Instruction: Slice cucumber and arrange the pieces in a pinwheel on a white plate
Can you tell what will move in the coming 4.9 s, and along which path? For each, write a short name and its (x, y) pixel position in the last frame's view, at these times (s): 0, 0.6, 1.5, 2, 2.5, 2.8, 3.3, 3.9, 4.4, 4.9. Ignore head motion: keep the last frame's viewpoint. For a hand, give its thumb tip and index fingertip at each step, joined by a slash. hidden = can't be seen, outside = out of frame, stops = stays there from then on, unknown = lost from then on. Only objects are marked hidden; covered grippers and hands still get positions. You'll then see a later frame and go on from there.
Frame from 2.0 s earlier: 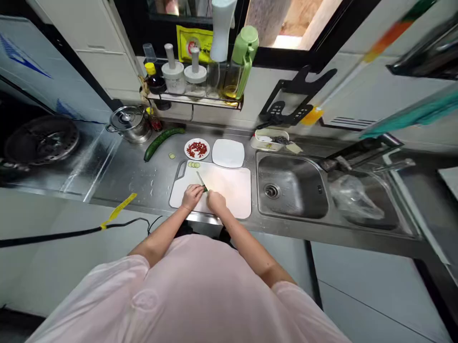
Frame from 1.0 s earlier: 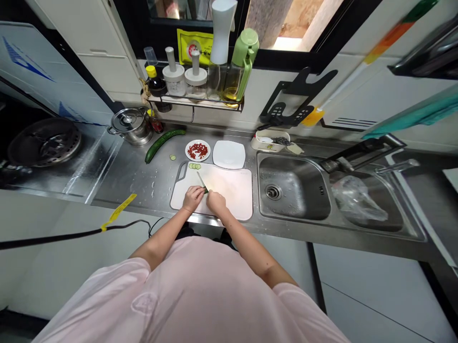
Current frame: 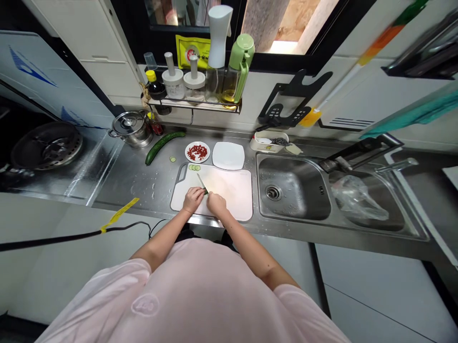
kitchen knife with black handle: (205, 188) (210, 197) (215, 206) (219, 201) (221, 196) (222, 192) (224, 195) (225, 197) (225, 192) (233, 189)
thin cucumber slice: hidden hidden hidden hidden hidden (218, 185) (215, 183) (215, 185) (205, 176) (200, 169)
left hand: (203, 193)/(206, 190) (203, 193)/(206, 191) (203, 193)/(206, 190) (203, 193)/(205, 190) (202, 192)/(203, 189) (199, 185)/(199, 180) (214, 185)/(215, 180) (216, 187)/(216, 183) (205, 176)/(203, 176) (199, 170)/(198, 167)
right hand: (211, 198)/(210, 198) (216, 208)/(215, 208) (221, 218)/(221, 217) (225, 214)/(224, 206) (228, 211)/(228, 208) (228, 206)/(231, 198) (229, 205)/(231, 198) (230, 208)/(232, 201) (234, 207)/(235, 201) (237, 202)/(239, 205)

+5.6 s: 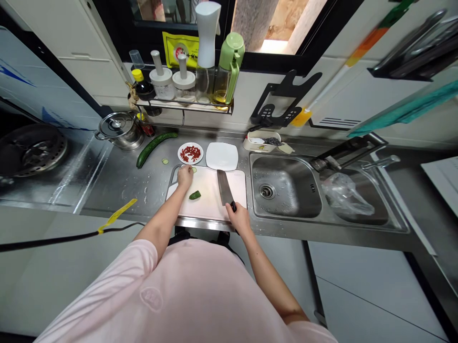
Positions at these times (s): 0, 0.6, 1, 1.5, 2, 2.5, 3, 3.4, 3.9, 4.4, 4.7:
kitchen knife with black handle: (225, 191) (220, 191) (211, 196) (207, 199) (206, 199) (208, 203) (210, 207) (206, 201) (203, 196) (203, 198) (201, 194)
left hand: (191, 171)/(193, 169) (190, 186)/(190, 185) (194, 194)/(195, 192) (196, 196)/(199, 193) stops
right hand: (228, 204)/(231, 210) (223, 205)/(226, 208) (217, 209)/(220, 211) (213, 211)/(216, 212) (212, 211)/(215, 212) (213, 215)/(217, 217) (216, 219)/(220, 221) (212, 213)/(216, 215) (207, 206)/(211, 207) (207, 209)/(211, 211) (205, 205)/(209, 206)

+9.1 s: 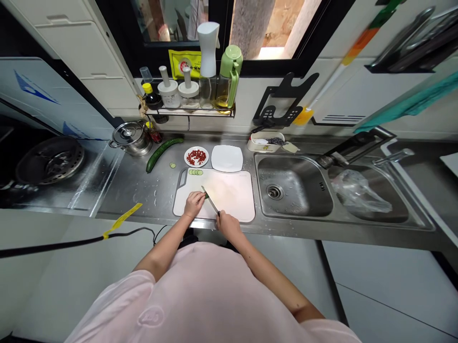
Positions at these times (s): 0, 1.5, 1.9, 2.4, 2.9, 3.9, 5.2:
kitchen knife with black handle: (213, 203) (211, 200) (216, 208) (219, 212) (222, 202) (228, 201) (229, 199)
thin cucumber slice: hidden hidden hidden hidden hidden (220, 194) (202, 173)
left hand: (204, 198)/(206, 195) (204, 197)/(206, 195) (204, 197)/(206, 195) (204, 197)/(206, 195) (203, 198)/(206, 195) (220, 194)/(220, 191) (200, 174)/(201, 172)
right hand: (218, 216)/(221, 218) (216, 211)/(219, 212) (222, 220)/(225, 221) (226, 224)/(229, 225) (231, 218)/(236, 218) (236, 212)/(238, 209) (240, 214)/(243, 212)

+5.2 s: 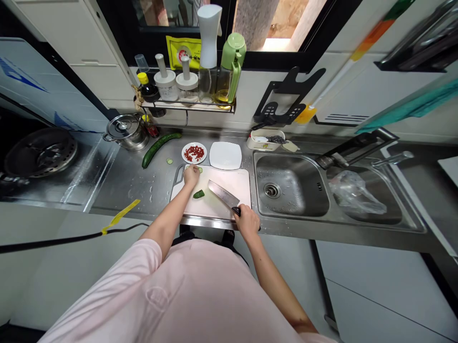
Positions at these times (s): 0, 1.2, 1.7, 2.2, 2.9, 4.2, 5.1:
kitchen knife with black handle: (226, 197) (222, 194) (214, 198) (213, 200) (212, 198) (213, 206) (204, 194)
left hand: (197, 171)/(198, 169) (195, 185)/(195, 184) (199, 195)/(200, 193) stops
right hand: (237, 212)/(239, 210) (232, 210)/(234, 209) (222, 209)/(225, 211) (219, 212)/(223, 214) (218, 211)/(223, 212) (220, 220)/(224, 222) (210, 207)/(213, 208)

